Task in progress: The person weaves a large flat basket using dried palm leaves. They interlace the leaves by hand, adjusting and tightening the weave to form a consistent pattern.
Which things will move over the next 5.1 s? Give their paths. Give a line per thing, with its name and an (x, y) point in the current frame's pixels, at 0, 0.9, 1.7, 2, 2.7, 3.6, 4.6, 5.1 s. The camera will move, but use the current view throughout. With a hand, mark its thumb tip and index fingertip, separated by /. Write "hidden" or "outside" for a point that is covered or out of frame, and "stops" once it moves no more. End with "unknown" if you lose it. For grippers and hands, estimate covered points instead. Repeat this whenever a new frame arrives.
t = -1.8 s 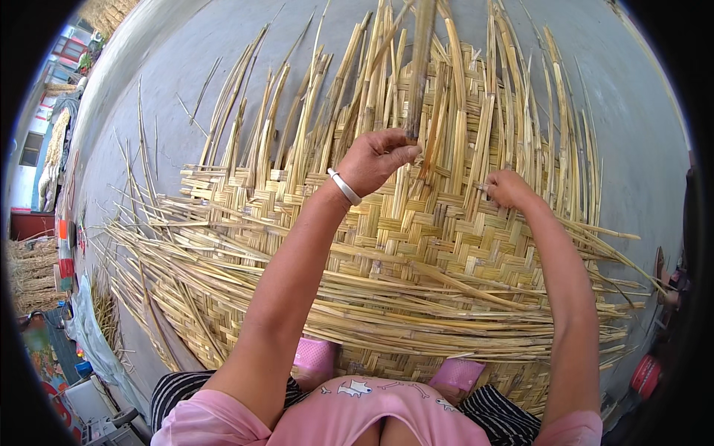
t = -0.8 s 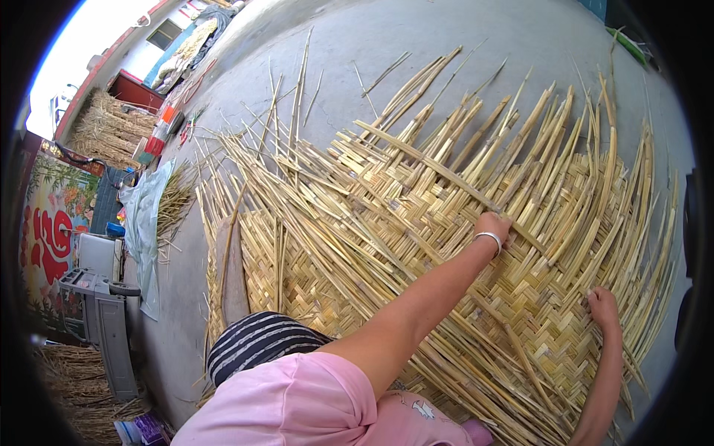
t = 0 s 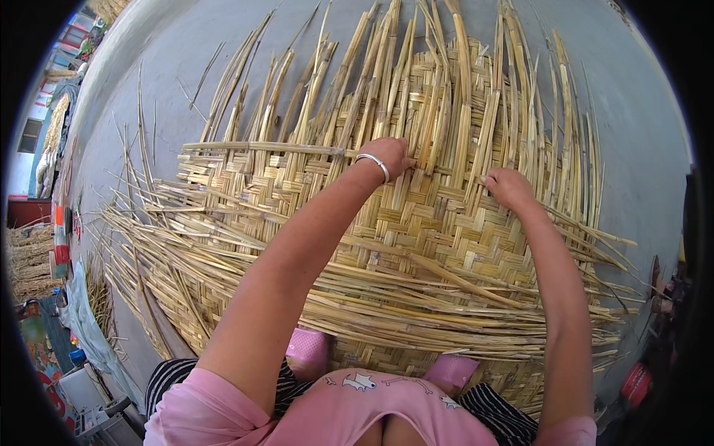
long wide dried leaf strip: (303, 149) (322, 156) (322, 160) (323, 163) stops
thin tapered dried leaf strip: hidden hidden hidden hidden hidden hidden (571, 223) (500, 159)
left hand: (412, 162)/(397, 157) (436, 202)/(439, 175) (440, 202)/(441, 179) (433, 197)/(441, 181) (433, 233)/(442, 213) (436, 248)/(454, 232) (481, 203)/(481, 188) (481, 180)/(471, 180)
right hand: (485, 178)/(494, 185) (482, 187)/(489, 195) (473, 183)/(482, 188) (472, 188)/(480, 192) (466, 170)/(470, 158) (463, 162)/(472, 161) (505, 227)/(498, 229) (502, 170)/(509, 155)

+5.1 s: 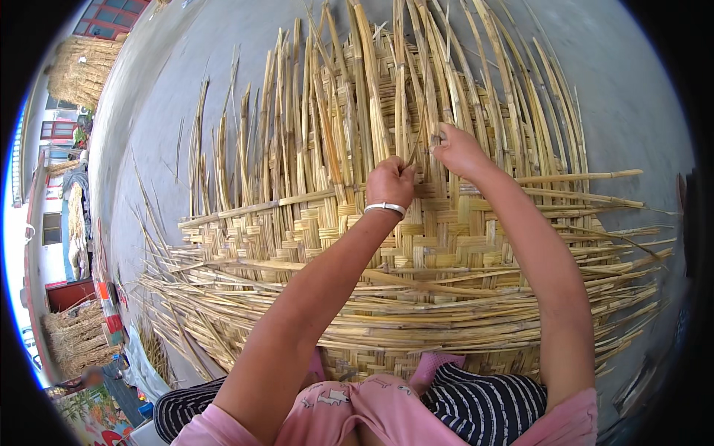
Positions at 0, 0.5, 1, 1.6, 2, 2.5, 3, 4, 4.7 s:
thin tapered dried leaf strip: (417, 139) (382, 96) (405, 63) (435, 98) (508, 151) (530, 138) (543, 172) (542, 180) (542, 180)
left hand: (410, 168)/(401, 171) (405, 166)/(400, 171) (414, 176)/(412, 169) (414, 176)/(414, 172) (414, 177)/(413, 171) (413, 175)/(412, 170) (411, 177)/(412, 178) (423, 205)/(417, 179) (428, 219)/(433, 193)
right hand: (433, 147)/(442, 126) (420, 138)/(425, 131) (422, 132)/(420, 127) (453, 129)/(455, 130) (535, 119)/(535, 127) (475, 157)/(477, 152) (470, 166)/(483, 167) (442, 156)/(442, 137) (433, 148)/(445, 142)

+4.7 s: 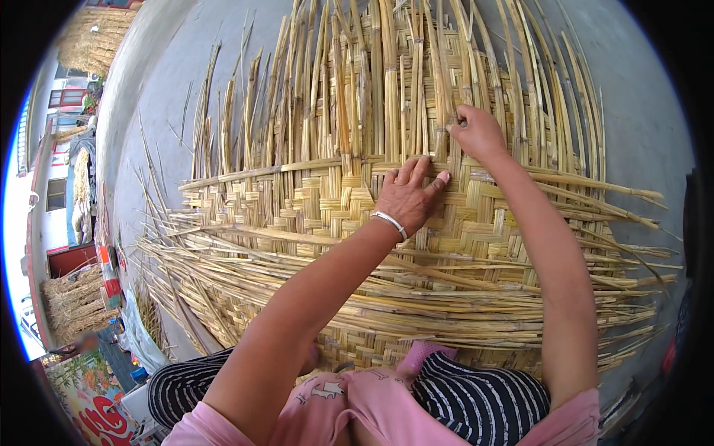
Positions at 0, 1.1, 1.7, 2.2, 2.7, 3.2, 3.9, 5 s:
long wide dried leaf strip: (281, 168) (269, 172) (250, 167) (243, 143) (309, 79) (309, 79) (333, 57) (233, 102)
left hand: (436, 200)/(444, 174) (267, 198)/(265, 181) (248, 162)/(256, 165) (261, 147)/(271, 147) (295, 153)/(287, 146) (288, 154)/(284, 144) (310, 131)/(307, 136) (253, 115)/(260, 111)
right hand: (448, 127)/(461, 123) (462, 161)/(453, 149) (366, 168)/(362, 150) (331, 163)/(339, 161) (333, 156)/(340, 154) (331, 159)/(339, 156) (336, 155)/(349, 158) (337, 155)/(337, 146)

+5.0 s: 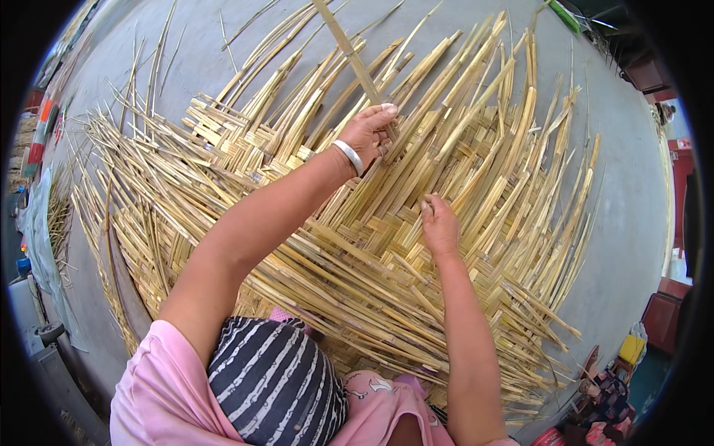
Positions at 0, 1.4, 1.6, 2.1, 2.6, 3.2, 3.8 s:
long wide dried leaf strip: (359, 69) (307, 84) (364, 74) (405, 82) (415, 79) (308, 80) (260, 103)
left hand: (393, 115)/(394, 113) (330, 127)/(332, 121) (357, 132)/(361, 123) (378, 148)/(368, 130) (375, 142)/(367, 140) (343, 121)/(345, 110) (318, 132)/(319, 127)
right hand: (424, 206)/(426, 197) (359, 168)/(369, 170) (366, 165)/(373, 168) (374, 169)/(381, 177) (373, 165)/(379, 174) (366, 170)/(369, 168) (376, 150)/(384, 147)

